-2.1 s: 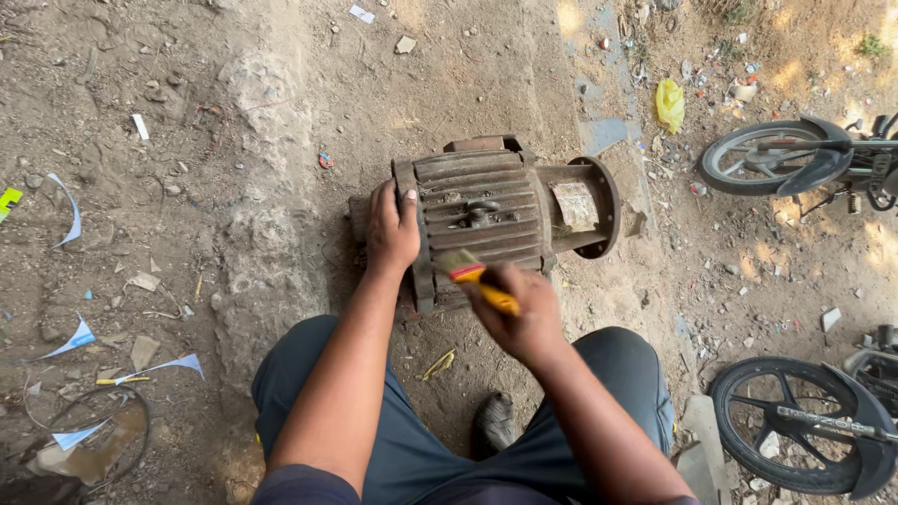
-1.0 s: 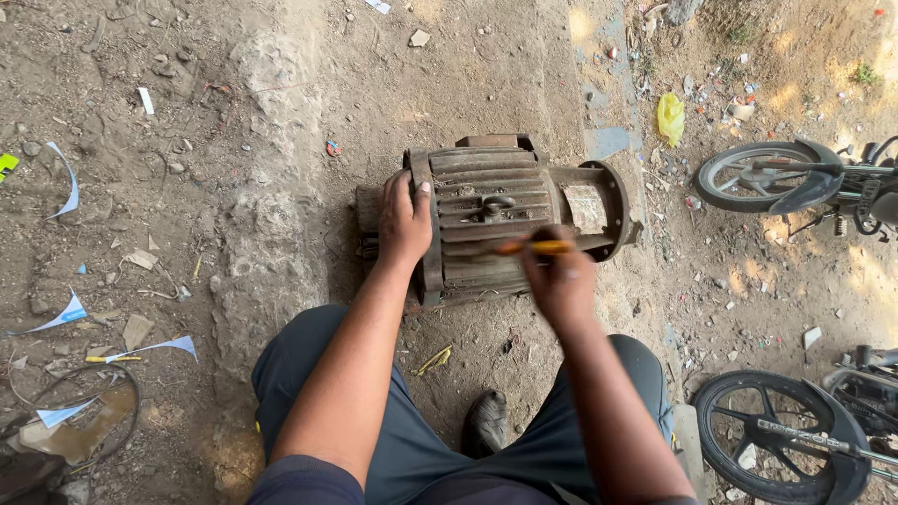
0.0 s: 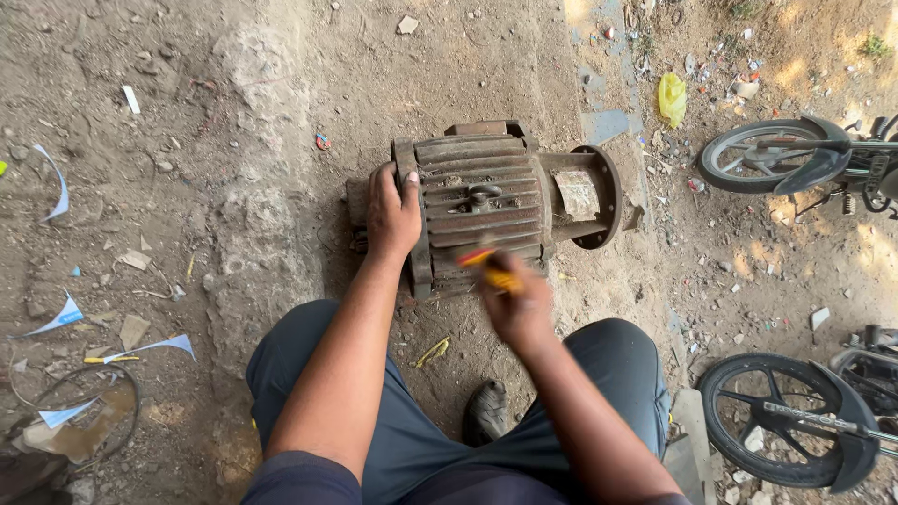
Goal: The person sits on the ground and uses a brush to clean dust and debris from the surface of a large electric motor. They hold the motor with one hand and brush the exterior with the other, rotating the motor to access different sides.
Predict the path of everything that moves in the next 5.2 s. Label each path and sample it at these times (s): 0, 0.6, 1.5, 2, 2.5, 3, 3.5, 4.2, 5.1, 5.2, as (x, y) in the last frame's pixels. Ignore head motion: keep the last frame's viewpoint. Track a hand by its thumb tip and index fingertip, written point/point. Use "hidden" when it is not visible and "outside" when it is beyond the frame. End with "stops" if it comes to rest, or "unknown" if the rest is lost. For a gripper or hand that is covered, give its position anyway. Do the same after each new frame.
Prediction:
yellow-handled paint brush: (485, 267) (525, 259) (457, 277) (504, 272) (534, 279) (631, 250) (535, 239) (581, 237) (612, 209) (576, 206)
right hand: (491, 269)/(500, 262) (514, 268)/(525, 262) (473, 280)/(487, 272) (480, 287)/(490, 278) (543, 278)/(548, 274) (620, 249)/(628, 250) (521, 238)/(529, 235) (561, 233)/(573, 238) (593, 202)/(599, 204) (580, 198)/(588, 197)

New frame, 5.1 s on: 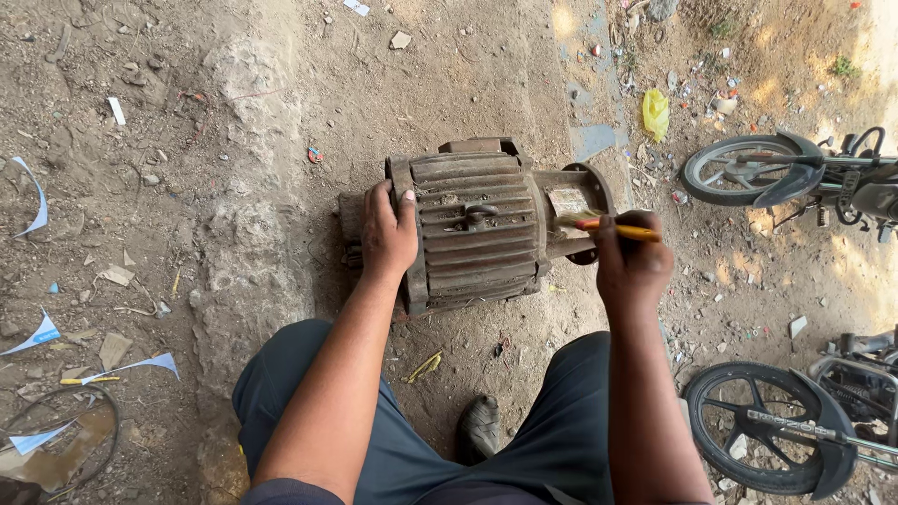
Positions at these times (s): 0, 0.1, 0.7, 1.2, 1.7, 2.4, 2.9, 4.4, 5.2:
yellow-handled paint brush: (603, 226) (568, 223) (509, 226) (518, 224) (529, 216) (539, 215) (529, 216) (520, 224) (522, 210)
right hand: (584, 218)/(590, 221) (572, 215)/(580, 214) (518, 215)/(534, 216) (530, 210)/(545, 211) (529, 210)/(541, 208) (542, 207)/(552, 204) (529, 210)/(540, 208) (542, 207)/(555, 210) (529, 197)/(547, 201)

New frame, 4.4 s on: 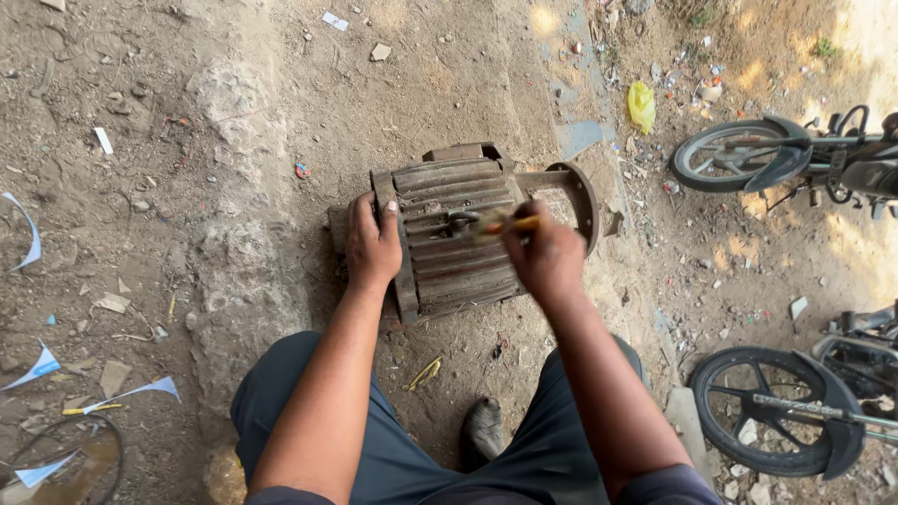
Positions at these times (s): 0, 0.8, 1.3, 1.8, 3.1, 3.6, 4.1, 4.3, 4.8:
yellow-handled paint brush: (508, 226) (509, 212) (508, 209) (508, 209) (494, 230) (527, 213) (619, 198) (640, 211) (652, 237)
right hand: (528, 208)/(542, 210) (515, 199)/(534, 202) (511, 190)/(531, 193) (524, 191)/(540, 192) (506, 212)/(521, 213) (530, 205)/(542, 203) (612, 187)/(615, 193) (680, 198)/(670, 204) (656, 220)/(665, 226)

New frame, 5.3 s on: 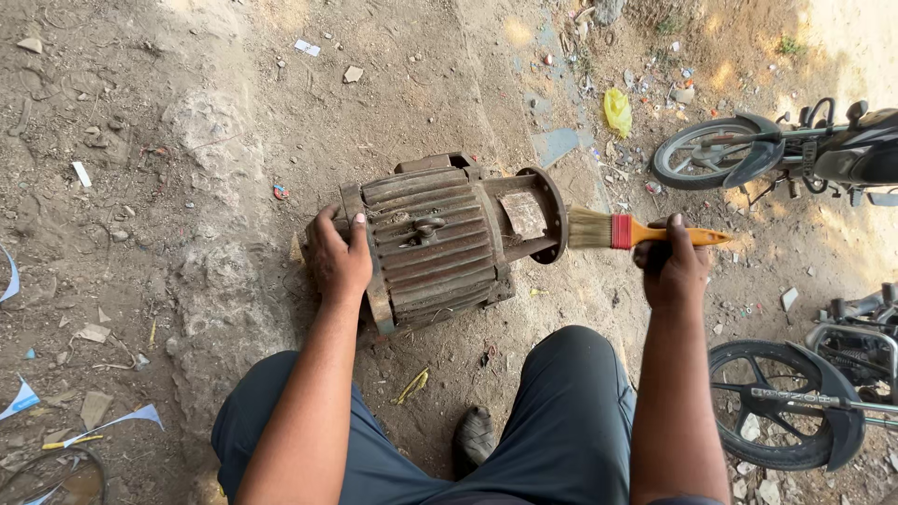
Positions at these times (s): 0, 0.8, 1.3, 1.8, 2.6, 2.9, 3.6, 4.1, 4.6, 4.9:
yellow-handled paint brush: (643, 233) (583, 247) (497, 256) (464, 230) (454, 242) (451, 227) (431, 229) (466, 218) (465, 231) (442, 240)
large rusty electric motor: (435, 241) (438, 233) (442, 236) (450, 235) (460, 232) (461, 229) (457, 229) stops
left hand: (359, 217)/(334, 207) (459, 301)/(457, 299) (377, 292)/(349, 298) (403, 289)/(384, 281) (409, 294)/(377, 304) (402, 298)/(381, 306) (402, 308)/(394, 296) (402, 311)/(393, 295) (399, 316)/(391, 294) (395, 317)/(387, 300)
right hand: (677, 219)/(662, 223) (620, 220)/(600, 226) (508, 271)/(504, 254) (475, 243)/(466, 226) (482, 248)/(474, 235) (465, 237)/(457, 225) (451, 232)/(442, 222) (464, 234)/(456, 228) (485, 237)/(478, 225) (446, 232)/(448, 235)

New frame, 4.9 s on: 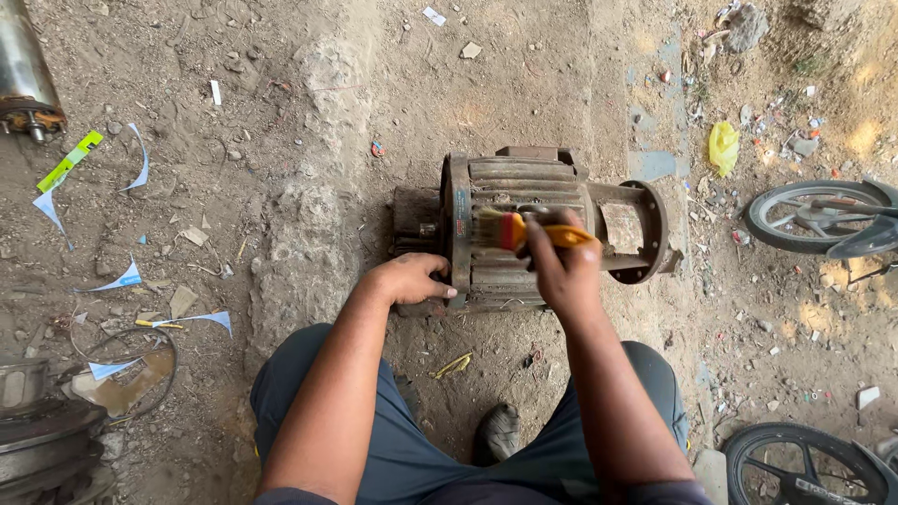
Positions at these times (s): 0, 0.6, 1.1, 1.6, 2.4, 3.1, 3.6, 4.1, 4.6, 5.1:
yellow-handled paint brush: (526, 231) (506, 209) (501, 189) (509, 217) (533, 303) (520, 302) (508, 310) (597, 196) (606, 155) (572, 181)
left hand: (452, 295)/(447, 277) (454, 291)/(451, 277) (463, 291)/(450, 276) (466, 291)/(455, 277) (446, 304)/(442, 287) (408, 282)/(402, 277) (424, 248)/(416, 232) (475, 224)/(453, 228) (498, 208)/(467, 211) (470, 222)/(452, 215)
right hand: (533, 224)/(533, 228) (508, 196)/(503, 197) (514, 179)/(519, 180) (507, 224)/(510, 219) (515, 328)/(508, 313) (509, 306)/(515, 318) (488, 333)/(495, 327) (603, 215)/(594, 209) (603, 164)/(591, 155) (557, 188)/(557, 188)

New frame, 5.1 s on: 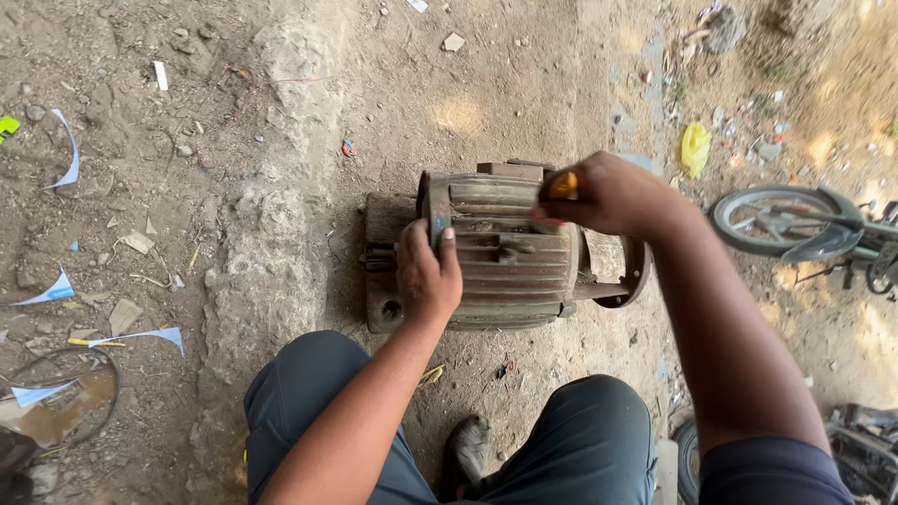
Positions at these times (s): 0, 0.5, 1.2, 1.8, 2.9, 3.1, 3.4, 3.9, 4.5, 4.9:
yellow-handled paint brush: (556, 201) (493, 218) (497, 230) (515, 226) (482, 203) (456, 188) (492, 159) (498, 157) (573, 171) (567, 147)
large rusty electric motor: (514, 247) (507, 262) (481, 266) (505, 258) (468, 247) (468, 247) (466, 247) (473, 246) (481, 235) (470, 249)
left hand: (448, 233)/(428, 223) (438, 271)/(399, 260) (513, 295)/(432, 297) (525, 281)/(424, 320) (541, 253)/(471, 250) (542, 251)/(463, 252) (543, 251)/(464, 247) (546, 245)/(453, 257) (551, 235)/(466, 258) (543, 252)/(464, 265)
right hand: (540, 207)/(540, 205) (519, 232)/(513, 225) (489, 250)/(490, 239) (510, 242)/(497, 237) (459, 210)/(472, 194) (459, 199)/(454, 194) (468, 182)/(470, 169) (476, 200)/(478, 197) (535, 150)/(512, 157) (523, 171)/(514, 173)

